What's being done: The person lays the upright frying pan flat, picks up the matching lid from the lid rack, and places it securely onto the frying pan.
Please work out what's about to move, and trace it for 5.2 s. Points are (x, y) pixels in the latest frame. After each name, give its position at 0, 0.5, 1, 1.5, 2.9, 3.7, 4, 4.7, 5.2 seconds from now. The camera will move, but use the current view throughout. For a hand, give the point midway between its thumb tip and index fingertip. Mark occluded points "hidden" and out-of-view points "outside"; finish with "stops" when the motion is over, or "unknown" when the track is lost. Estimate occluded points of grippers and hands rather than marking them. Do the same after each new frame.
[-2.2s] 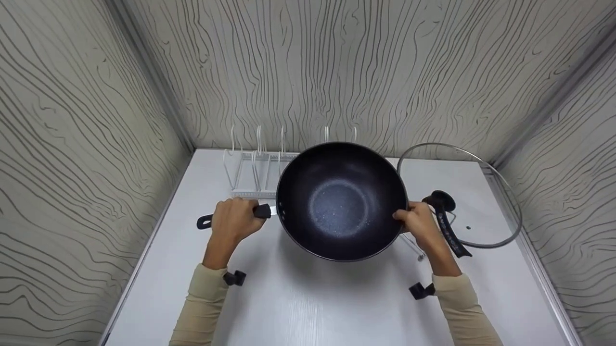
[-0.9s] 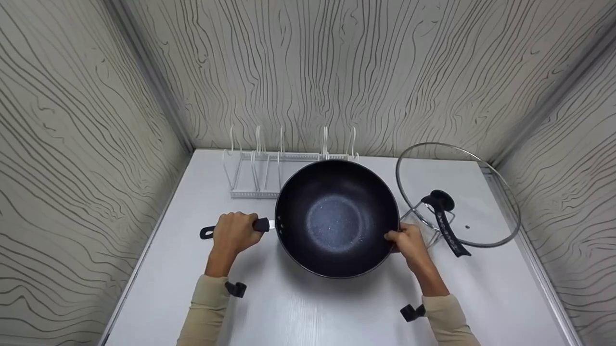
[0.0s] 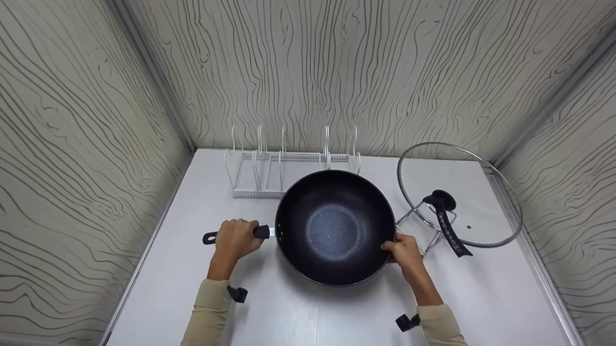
black frying pan: (335, 228) (335, 232) (335, 235) (335, 237) stops
left hand: (262, 243) (263, 245) (264, 247) (264, 249) (266, 251) (267, 251) (272, 251) (289, 234) (314, 226)
right hand: (390, 252) (388, 257) (388, 260) (387, 262) (386, 266) (387, 262) (388, 260) (395, 256) (403, 243)

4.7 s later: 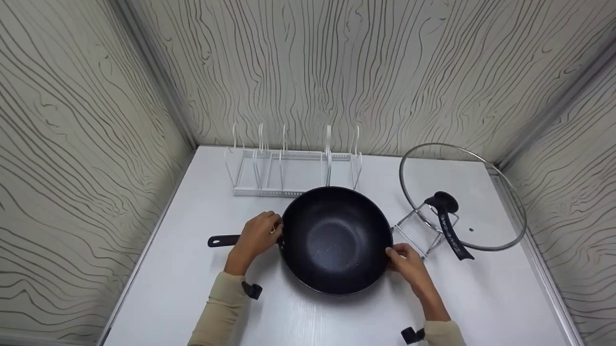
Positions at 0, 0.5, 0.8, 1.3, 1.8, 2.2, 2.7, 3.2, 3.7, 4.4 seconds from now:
left hand: (289, 234) (313, 226) (328, 220) (356, 216) (377, 214) (385, 214) (392, 216) (401, 217) (409, 218) (420, 221)
right hand: (395, 257) (404, 244) (406, 241) (410, 232) (415, 224) (423, 220) (429, 216) (443, 215) (453, 217) (453, 222)

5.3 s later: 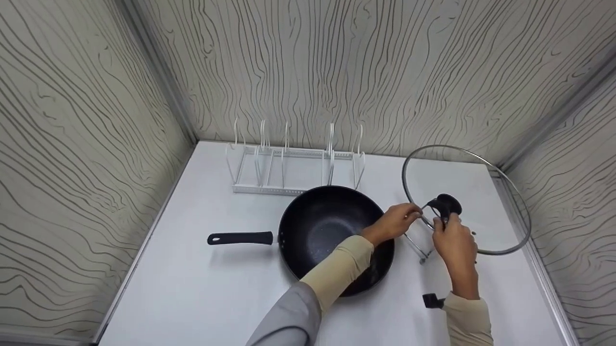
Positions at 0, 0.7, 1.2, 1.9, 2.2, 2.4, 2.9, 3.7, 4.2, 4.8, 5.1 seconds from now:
glass lid with black handle: (463, 200) (463, 200) (463, 200) (464, 199) (465, 200) (466, 200) (469, 197) (473, 193) (476, 191) (479, 188) (479, 187)
right hand: (449, 230) (450, 227) (450, 227) (450, 227) (452, 226) (452, 227) (455, 225) (459, 222) (462, 219) stops

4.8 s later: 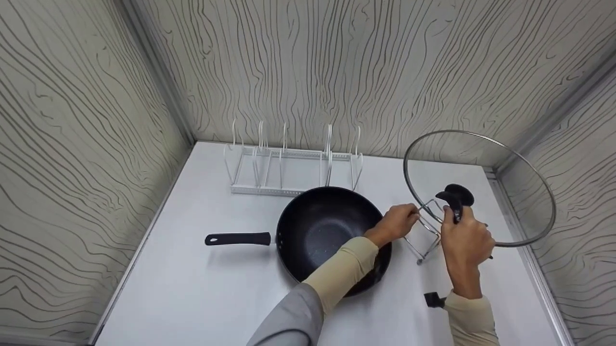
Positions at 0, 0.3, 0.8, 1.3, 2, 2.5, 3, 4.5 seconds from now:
left hand: (426, 224) (426, 224) (426, 224) (426, 224) (426, 225) (425, 225) (423, 222) (395, 202)

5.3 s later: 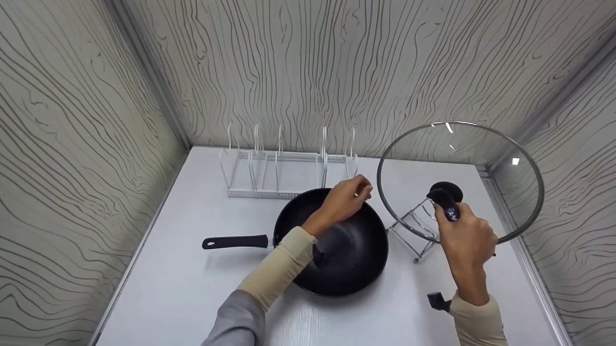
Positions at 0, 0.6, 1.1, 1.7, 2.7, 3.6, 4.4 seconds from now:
glass lid with black handle: (458, 185) (446, 190) (441, 194) (433, 198) (413, 209) (404, 219) (399, 225)
left hand: (379, 196) (367, 196) (355, 194) (342, 196) (315, 204) (291, 224) (277, 257)
right hand: (453, 216) (447, 220) (443, 222) (438, 223) (423, 227) (417, 231) (411, 234)

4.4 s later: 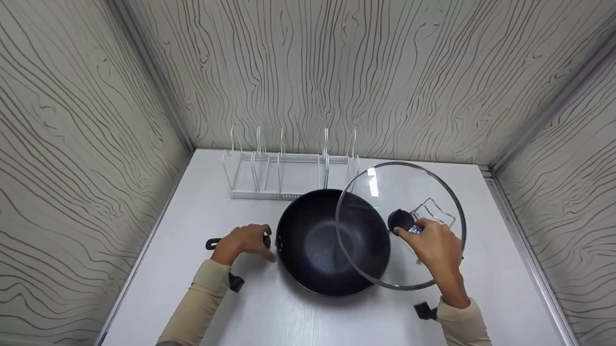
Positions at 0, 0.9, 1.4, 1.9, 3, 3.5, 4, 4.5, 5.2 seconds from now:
glass lid with black handle: (400, 225) (394, 228) (388, 229) (385, 230) (376, 231) (370, 233) (365, 235) (360, 235) (349, 237)
left hand: (280, 257) (271, 258) stops
right hand: (413, 234) (405, 235) (401, 236) (403, 239) (393, 237) (388, 239) (384, 240) (377, 241) (365, 241)

